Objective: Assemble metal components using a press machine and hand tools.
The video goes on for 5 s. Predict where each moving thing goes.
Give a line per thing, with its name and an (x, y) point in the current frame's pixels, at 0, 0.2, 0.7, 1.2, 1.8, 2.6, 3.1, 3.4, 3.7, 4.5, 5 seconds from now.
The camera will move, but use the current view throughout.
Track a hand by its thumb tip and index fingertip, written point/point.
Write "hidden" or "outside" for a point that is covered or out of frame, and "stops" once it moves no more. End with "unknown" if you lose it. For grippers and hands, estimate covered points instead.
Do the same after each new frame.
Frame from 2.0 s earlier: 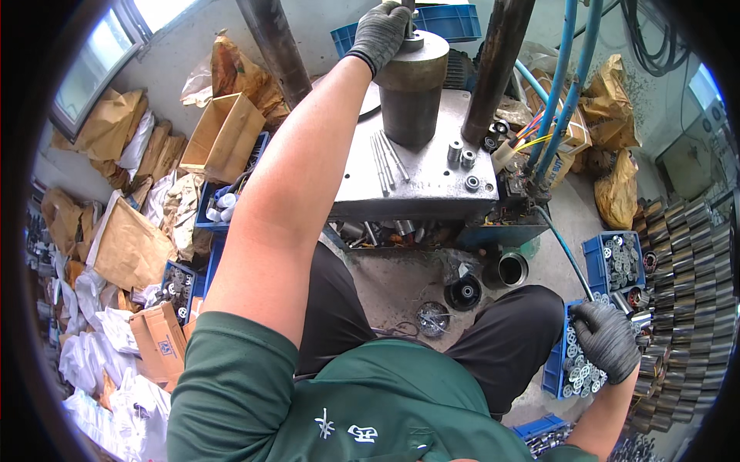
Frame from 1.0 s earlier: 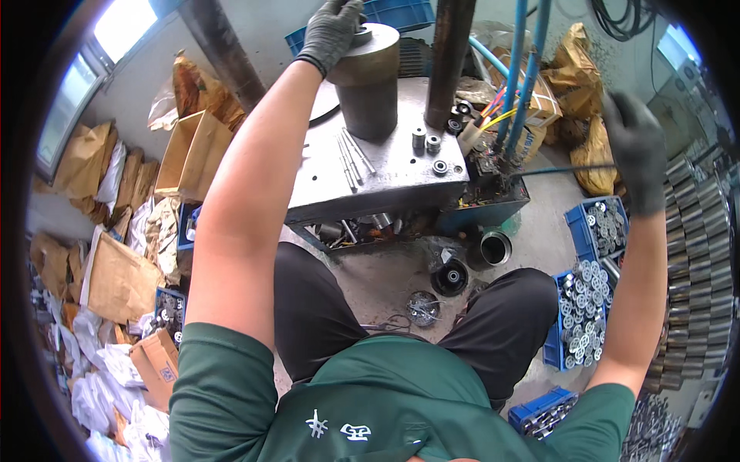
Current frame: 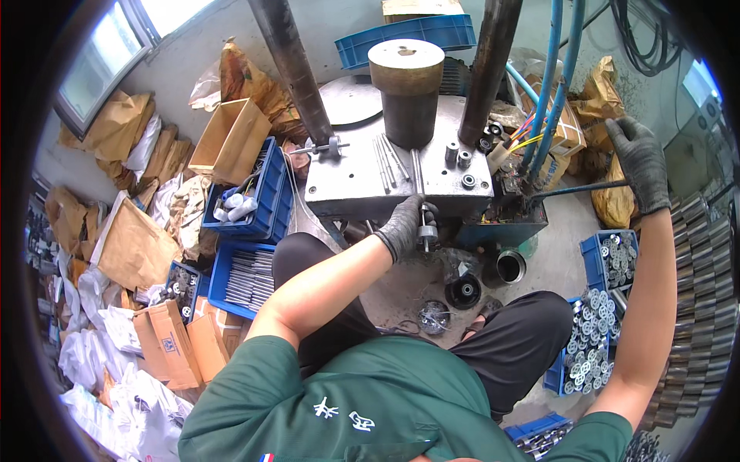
blue press lever with ball knob: (584, 188) (586, 198) (581, 223) (579, 223) (579, 244) stops
steel shaft with fitted rotor and bearing: (428, 231) (428, 238) (339, 152) (334, 162) stops
thin steel shaft: (380, 166) (380, 166) (380, 166) (380, 166) (380, 166) (372, 161) (418, 173) (462, 211) (465, 214) (450, 195) (531, 257)
small ball bearing: (465, 156) (465, 156) (465, 156) (465, 156) (465, 156) (474, 158) (476, 162) (473, 169) (470, 177) (455, 179) hidden
left hand: (422, 192)/(430, 206) (424, 198)/(433, 214) (343, 140)/(345, 145) (315, 160)/(316, 162) (386, 201)/(378, 185) (369, 174)/(363, 161) (422, 184)/(436, 187) (458, 233)/(465, 228) (460, 236)/(465, 229) (443, 220)/(445, 217) (385, 158)/(384, 147)
right hand: (607, 122)/(614, 126) (617, 139)/(622, 140) (618, 205)/(623, 198) (614, 211)/(620, 202) (477, 176)/(478, 165) (475, 162)/(478, 151) (482, 165)/(481, 154) (481, 176)/(478, 162) (481, 180)/(474, 173) (448, 181)/(439, 187) (534, 267)/(535, 262)

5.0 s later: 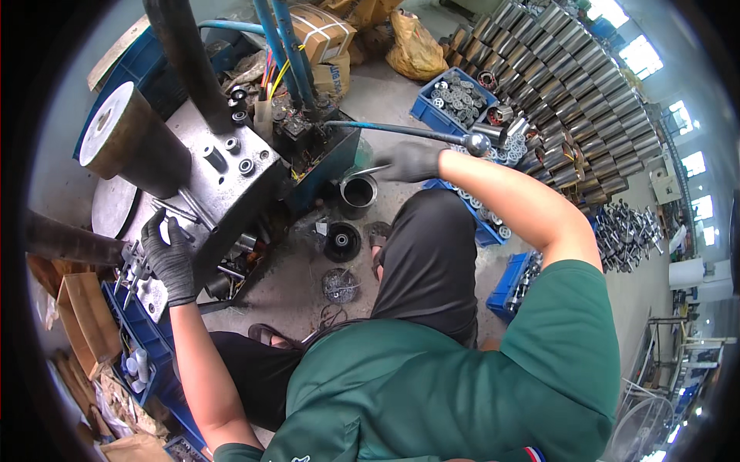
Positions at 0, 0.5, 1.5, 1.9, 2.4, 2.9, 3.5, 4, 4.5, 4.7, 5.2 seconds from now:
thin steel shaft: (368, 171) hidden hidden hidden hidden hidden (291, 221) (281, 225) (272, 203) (275, 201) (269, 210)
small ball bearing: hidden hidden hidden hidden hidden hidden hidden (257, 232) (242, 207) (246, 207) (237, 212)
round slotted metal rotor: hidden hidden hidden hidden hidden (359, 163) (229, 223) (239, 163) (119, 113) (108, 102) (101, 116)
left hand: (170, 220)/(163, 210) (175, 217)/(164, 212) (171, 216)/(163, 218) (173, 216)/(166, 218) (165, 220)/(159, 215) (287, 243)/(286, 230) (295, 237)/(292, 223) (278, 240)/(284, 234) (261, 216)/(268, 215) (259, 212)/(260, 209) (255, 218)/(253, 207)
right hand: (378, 178)/(375, 171) (512, 218)/(509, 214) (487, 214)/(493, 212) (486, 215)/(497, 217) (476, 231)/(480, 239) (361, 177)/(358, 165) (249, 237)/(234, 204) (257, 171)/(253, 140) (132, 113)/(145, 72) (113, 105)/(124, 72) (125, 104)/(135, 75)

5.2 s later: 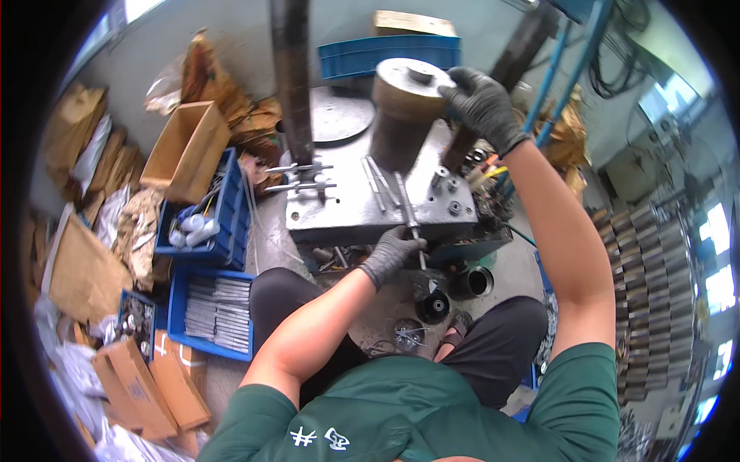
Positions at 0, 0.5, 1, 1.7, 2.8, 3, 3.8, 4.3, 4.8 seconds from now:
blue press lever with ball knob: (523, 236) (544, 257) (545, 215) (539, 211) (524, 264) (525, 263) (526, 261) (555, 216) (527, 266)
long steel sleeve tube: (405, 199) (403, 175) (318, 11) outside outside outside (409, 24) hidden hidden
thin steel shaft: (417, 243) (409, 240) (393, 61) (407, 48) (411, 43) (411, 42) (411, 46) stops
small ball bearing: (413, 226) (404, 223) (376, 46) (410, 26) (414, 25) (415, 24) (414, 29) hidden hidden
left hand: (425, 242)/(422, 233) (411, 238)/(409, 208) (394, 55)/(378, 37) (416, 39)/(411, 23) (419, 42)/(412, 43) (420, 41)/(412, 43) (419, 46)/(411, 44) (429, 37)/(416, 34) (410, 27)/(416, 26)
right hand: (438, 89)/(447, 75) (593, 278)/(591, 268) (595, 180)/(601, 169) (588, 177)/(588, 175) (547, 321)/(551, 323) (551, 317)/(555, 319) (554, 315)/(559, 318) (607, 174)/(610, 156) (550, 326)/(550, 320)

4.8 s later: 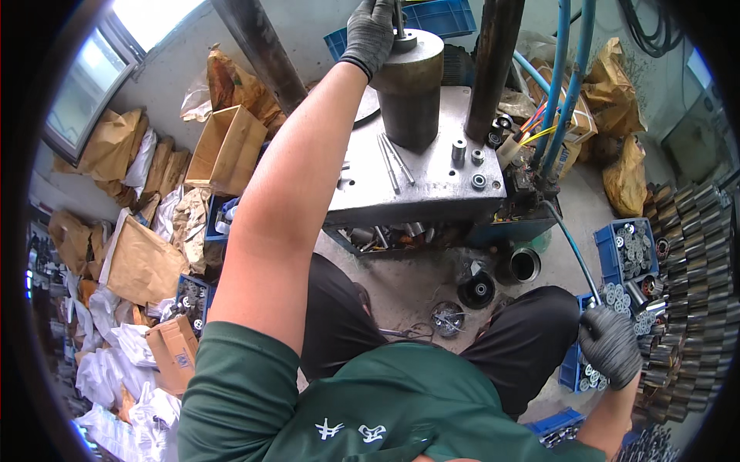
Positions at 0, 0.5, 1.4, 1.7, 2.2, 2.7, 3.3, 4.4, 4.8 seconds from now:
blue press lever with ball knob: (575, 251) (575, 245) (575, 250) (576, 243) (576, 246) (597, 210) (595, 172) (593, 241) (593, 241)
long steel sleeve tube: hidden hidden (392, 1) (394, 1) (393, 2) outside outside (415, 171) (421, 175)
thin steel shaft: (399, 20) (394, 19) (396, 22) (398, 25) (397, 24) (393, 25) (395, 25) (431, 229) (435, 257)
small ball bearing: hidden hidden hidden hidden hidden hidden hidden (436, 218) (435, 241)
round slotted metal rotor: (404, 42) (404, 42) (404, 42) (404, 42) (404, 42) (404, 42) (403, 40) (432, 239) (434, 267)
left hand: outside outside (383, 1)/(395, 4) (384, 8)/(397, 7) (385, 11)/(399, 11) (392, 7)/(396, 4) (393, 4)/(395, 4) (429, 197)/(438, 206) (434, 231)/(440, 245)
right hand: (585, 330)/(586, 323) (593, 317)/(590, 303) (583, 328)/(583, 320) (594, 311)/(592, 292) (592, 320)/(587, 308) (657, 184)/(658, 175) (632, 98)/(636, 97) (510, 261)/(512, 239) (507, 257)/(502, 243)

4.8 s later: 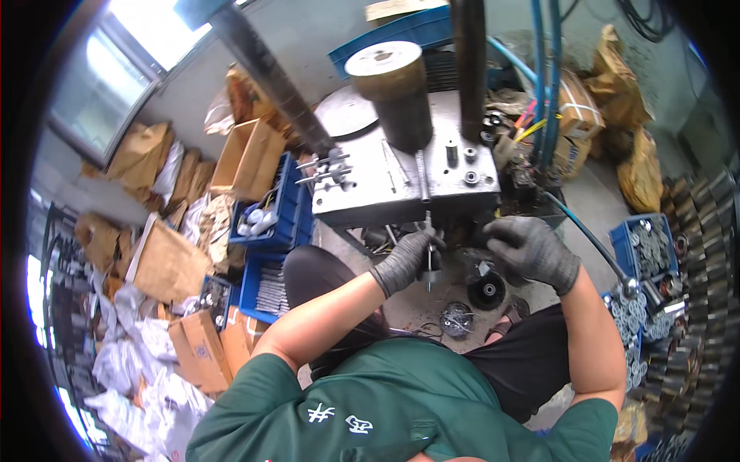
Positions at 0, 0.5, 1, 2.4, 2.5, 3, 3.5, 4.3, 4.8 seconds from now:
thin steel shaft: (430, 251) (318, 151) (327, 146) (299, 155) (296, 156) (316, 149) stops
small ball bearing: (429, 234) hidden hidden hidden hidden (312, 151) stops
round slotted metal rotor: (431, 261) (337, 151) (337, 141) hidden hidden (330, 144) stops
thin steel shaft: (387, 167) (387, 167) (387, 167) (387, 167) (387, 167) (385, 166) (387, 184) (466, 221) (457, 219)
small ball bearing: (469, 152) (469, 152) (469, 152) (469, 152) (469, 152) (480, 147) (490, 142) (477, 180) (468, 190)
left hand: (434, 228)/(440, 242) (307, 144)/(313, 146) (307, 143)/(316, 145) (341, 160)/(339, 155) (345, 163)/(344, 156) (397, 207)/(393, 194) (383, 195)/(396, 195) (453, 244)/(463, 237) (448, 243)/(458, 236)
right hand: (494, 247)/(491, 234) (489, 247)/(484, 235) (487, 209)/(485, 199) (480, 185)/(480, 176) (479, 182)/(479, 173) (472, 161)/(477, 152) (493, 143)/(489, 137) (482, 189)/(483, 175) (469, 186)/(463, 182)

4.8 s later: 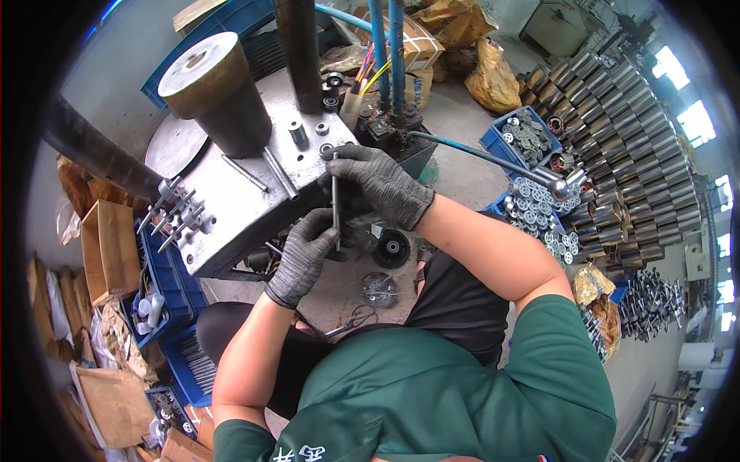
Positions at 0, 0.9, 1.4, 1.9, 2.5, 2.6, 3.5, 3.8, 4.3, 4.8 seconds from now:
thin steel shaft: (335, 202) (315, 174) hidden hidden hidden hidden hidden hidden (402, 219) (359, 216)
small ball bearing: (335, 167) (321, 173) hidden hidden hidden hidden hidden hidden hidden (353, 230)
round slotted metal rotor: hidden hidden hidden hidden hidden hidden hidden (514, 213) (375, 186) (330, 188)
left hand: (337, 231)/(342, 218) (292, 209)/(289, 197) (240, 174)/(230, 171) (223, 174)/(215, 179) (229, 174)/(223, 179) (229, 174)/(223, 179) (228, 178)/(221, 181) (249, 184)/(252, 179) (380, 246)/(380, 222) (380, 245)/(380, 230)
right hand: (334, 162)/(324, 161) (323, 193)/(314, 188) (545, 237)/(547, 233) (545, 257)/(545, 254) (536, 249)/(544, 250) (535, 245)/(546, 248) (526, 259)/(533, 263) (501, 214)/(504, 213) (378, 208)/(362, 179) (329, 216)/(317, 171)

